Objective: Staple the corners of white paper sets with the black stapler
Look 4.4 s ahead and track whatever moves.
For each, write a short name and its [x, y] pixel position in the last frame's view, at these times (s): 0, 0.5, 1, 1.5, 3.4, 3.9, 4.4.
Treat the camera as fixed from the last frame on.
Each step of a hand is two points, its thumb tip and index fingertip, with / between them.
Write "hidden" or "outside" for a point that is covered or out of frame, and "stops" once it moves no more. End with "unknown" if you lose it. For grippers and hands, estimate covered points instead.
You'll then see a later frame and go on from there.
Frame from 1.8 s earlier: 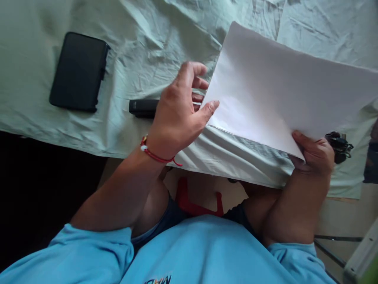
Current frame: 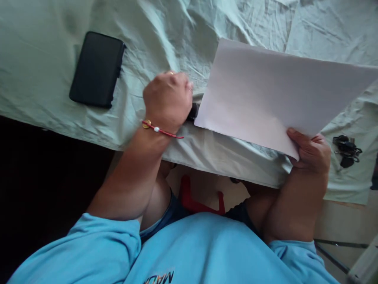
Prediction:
stack of white paper sheets: [275, 96] [297, 105] [291, 115] [298, 117] [301, 104] [301, 103] [298, 99]
left hand: [188, 83]/[189, 91] [247, 119]/[243, 92] [236, 116]/[230, 127] [237, 112]/[228, 127] [236, 120]/[232, 129] [232, 112]/[227, 117] [245, 95]/[230, 111]
right hand: [289, 131]/[294, 126] [308, 141]/[313, 136] [313, 138]/[315, 138] [318, 136]/[318, 136] [325, 132]/[326, 139] [325, 134]/[326, 132] [325, 136]/[329, 133]

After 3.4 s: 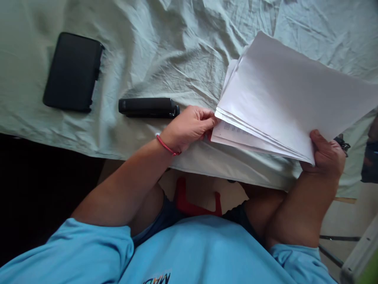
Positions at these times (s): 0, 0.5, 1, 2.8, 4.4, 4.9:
stack of white paper sheets: [286, 101] [286, 100] [283, 96] [285, 107] [283, 101] [301, 116]
left hand: [223, 120]/[218, 129] [218, 112]/[213, 117] [228, 94]/[214, 111] [239, 104]/[216, 122] [229, 109]/[214, 119] [221, 124]/[223, 124]
right hand: [312, 128]/[314, 136] [312, 131]/[314, 128] [313, 133]/[317, 130] [290, 179]/[290, 171] unknown

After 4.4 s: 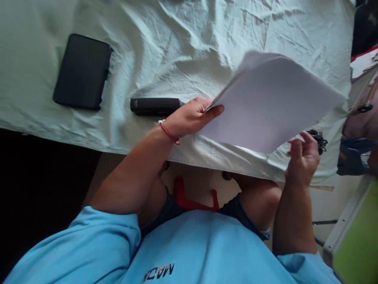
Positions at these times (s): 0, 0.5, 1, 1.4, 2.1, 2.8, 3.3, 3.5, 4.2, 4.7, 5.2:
stack of white paper sheets: [273, 103] [288, 115] [286, 106] [263, 110] [257, 104] [251, 111] [253, 117] [255, 118] [259, 112] [250, 111] [252, 111]
black stapler: [157, 106] [157, 106] [157, 106] [157, 106] [157, 106] [164, 116] [167, 117] stops
left hand: [230, 108]/[216, 118] [223, 121]/[224, 122] [228, 113]/[216, 124] [211, 112]/[211, 116] [171, 77]/[171, 86] [193, 103]/[190, 112] [200, 110]/[199, 109] [199, 103]/[198, 107] [198, 93]/[198, 96] [190, 97]/[195, 86] [196, 103]/[196, 97]

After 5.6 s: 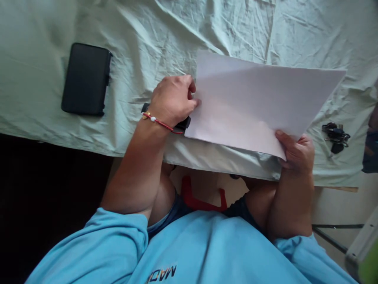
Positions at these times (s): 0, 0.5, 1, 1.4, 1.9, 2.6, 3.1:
stack of white paper sheets: [257, 101] [256, 103] [259, 100] [257, 102] [266, 84] [274, 85] [281, 80]
left hand: [197, 101]/[196, 94] [198, 91]/[196, 94] [196, 91]/[196, 96] [204, 90]/[197, 93] [211, 105]/[201, 110] [219, 100]/[201, 115] [218, 109]/[204, 121]
right hand: [275, 131]/[278, 129] [272, 129]/[274, 128] [275, 128]/[276, 126] [281, 133]/[284, 129] [286, 133]/[291, 130] [294, 129]/[300, 123] [299, 127]/[304, 123]

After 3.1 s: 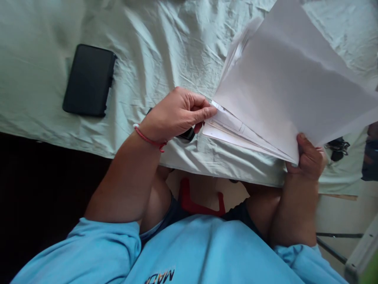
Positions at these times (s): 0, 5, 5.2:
stack of white paper sheets: [283, 88] [271, 111] [268, 113]
small red stapler: [198, 126] [205, 100] hidden
left hand: [220, 114]/[207, 126] [211, 113]/[219, 101] [207, 112]/[209, 81]
right hand: [300, 135]/[305, 130] [281, 144]/[289, 140] [277, 143]/[285, 139]

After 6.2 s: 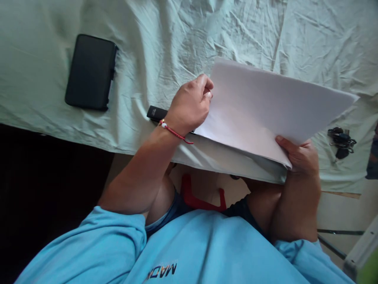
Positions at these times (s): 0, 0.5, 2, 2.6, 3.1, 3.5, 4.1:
stack of white paper sheets: [272, 109] [274, 106] [281, 97] [287, 96] [296, 94] [295, 93] [296, 90]
left hand: [209, 94]/[215, 92] [214, 99]/[221, 93] [222, 104]/[217, 107] [229, 99]/[211, 109] [231, 108]/[216, 118] [235, 96]/[213, 115] [224, 97]/[215, 112]
right hand: [275, 137]/[281, 133] [277, 136]/[282, 132] [294, 136]/[300, 130] [300, 134]/[305, 128] [306, 134]/[310, 130] [306, 135]/[310, 131] [309, 135]/[313, 133]

